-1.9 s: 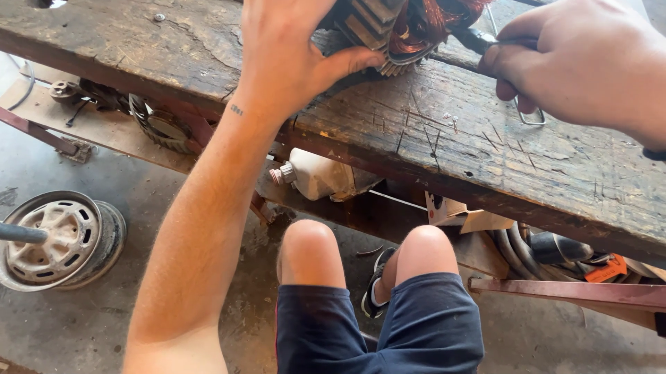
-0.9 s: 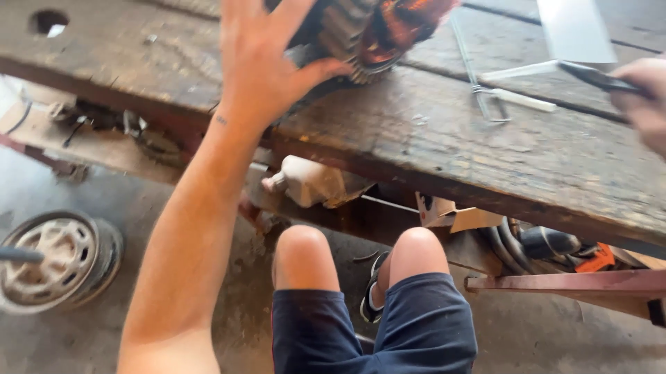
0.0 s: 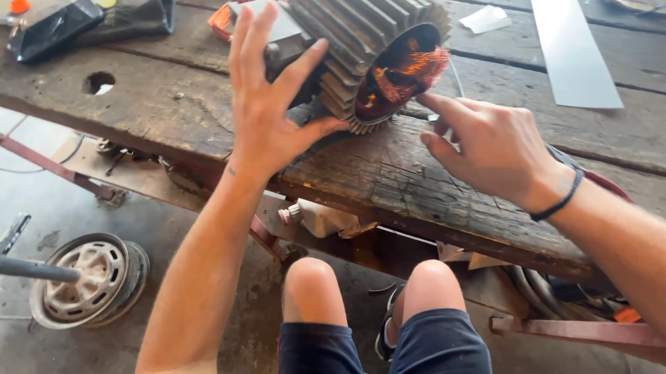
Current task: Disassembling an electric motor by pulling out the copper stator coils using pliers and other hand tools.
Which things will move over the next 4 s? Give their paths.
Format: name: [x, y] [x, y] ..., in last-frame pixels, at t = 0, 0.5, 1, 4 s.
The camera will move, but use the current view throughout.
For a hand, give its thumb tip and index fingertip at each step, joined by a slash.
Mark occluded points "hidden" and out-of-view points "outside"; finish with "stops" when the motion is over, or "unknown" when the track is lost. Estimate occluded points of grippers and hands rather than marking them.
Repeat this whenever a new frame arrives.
finned electric motor housing with copper coils: [359, 52] [361, 72] [354, 88] [367, 98]
left hand: [350, 121]/[322, 42] [356, 117]/[321, 46] [366, 123]/[319, 61] [371, 133]/[327, 78]
right hand: [430, 135]/[421, 96] [413, 134]/[415, 91] [427, 115]/[420, 87] [416, 113]/[420, 91]

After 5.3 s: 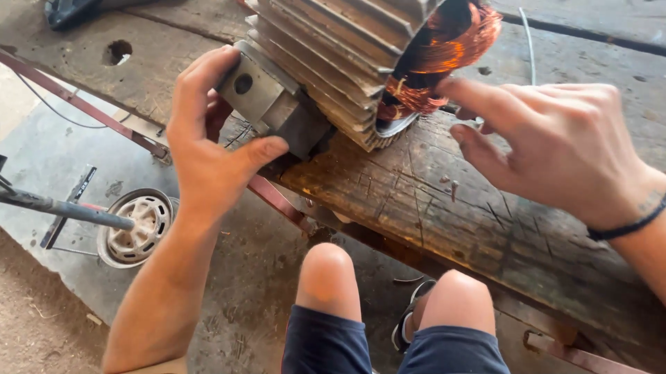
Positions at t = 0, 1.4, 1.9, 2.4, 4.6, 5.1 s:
finned electric motor housing with copper coils: [349, 57] [384, 80] [444, 104] [364, 76] [410, 32] [393, 33]
left hand: [282, 147]/[237, 57] [205, 87]/[206, 83] unknown
right hand: [464, 119]/[451, 84] [491, 123]/[475, 76] [554, 149]/[546, 142] [481, 99]/[466, 90] [428, 87]/[434, 84] [415, 156]/[419, 71]

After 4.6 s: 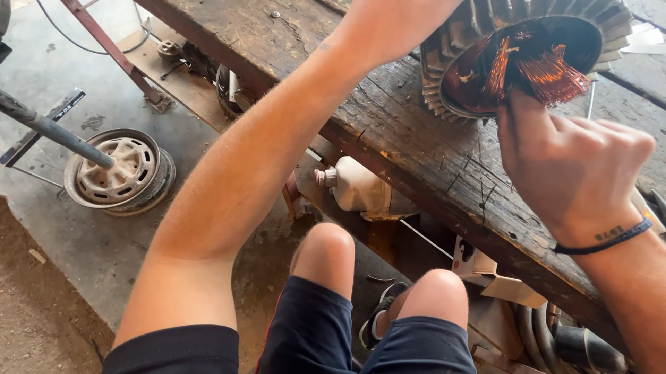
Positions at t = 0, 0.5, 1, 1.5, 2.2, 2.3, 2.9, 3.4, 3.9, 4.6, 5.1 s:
finned electric motor housing with copper coils: [515, 44] [511, 39] [506, 34] [505, 26] [522, 32] [522, 32] [519, 25] [515, 7] [509, 7] [497, 41] [500, 44]
right hand: [509, 97]/[516, 97] [483, 155]/[506, 81] [486, 138]/[507, 89] [466, 149]/[498, 91] [493, 140]/[498, 134] [489, 141]/[488, 127] [484, 151]/[520, 102] [482, 144]/[509, 84] [491, 145]/[503, 104] [488, 154]/[489, 107] [492, 157]/[490, 106]

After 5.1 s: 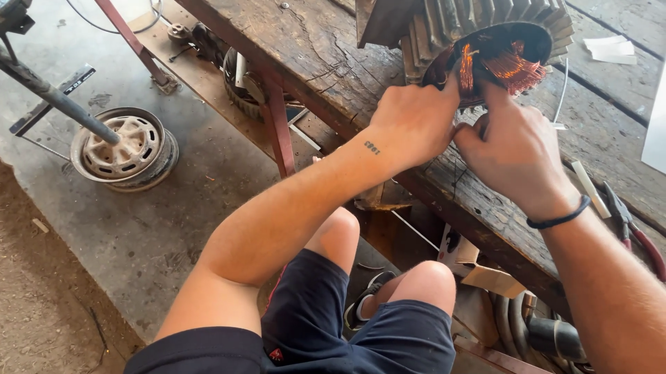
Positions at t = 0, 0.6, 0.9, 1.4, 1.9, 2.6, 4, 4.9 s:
finned electric motor housing with copper coils: [481, 36] [478, 37] [482, 35] [482, 39] [483, 38] [477, 23] [477, 5] [482, 10]
left hand: [456, 125]/[451, 78] [437, 120]/[444, 91] [436, 120]/[446, 93] [456, 125]/[451, 94] [438, 113]/[456, 68] [454, 119]/[446, 93] [444, 113]/[442, 97] [449, 119]/[447, 82]
right hand: [467, 133]/[470, 90] [482, 116]/[483, 85] [468, 119]/[482, 84] [468, 133]/[469, 94] [473, 123]/[487, 96] [469, 127]/[472, 90] [482, 120]/[474, 85] [471, 129]/[463, 77]

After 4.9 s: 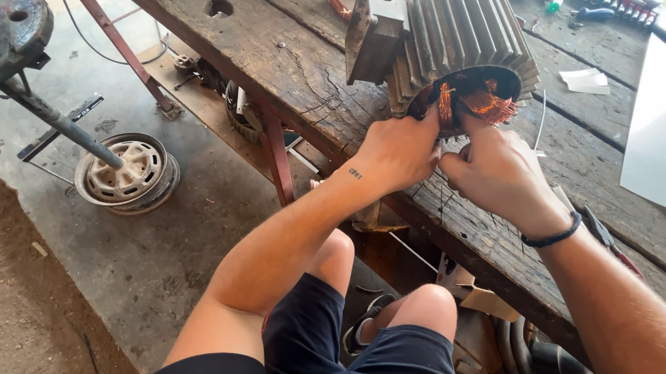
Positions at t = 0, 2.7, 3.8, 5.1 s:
finned electric motor housing with copper coils: [458, 54] [460, 119] [439, 108] [430, 82]
left hand: [435, 149]/[432, 115] [432, 125]/[443, 107] [420, 143]/[420, 120] [418, 137]/[419, 134]
right hand: [452, 160]/[444, 112] [462, 153]/[471, 130] [442, 158]/[439, 118] [441, 169]/[439, 125]

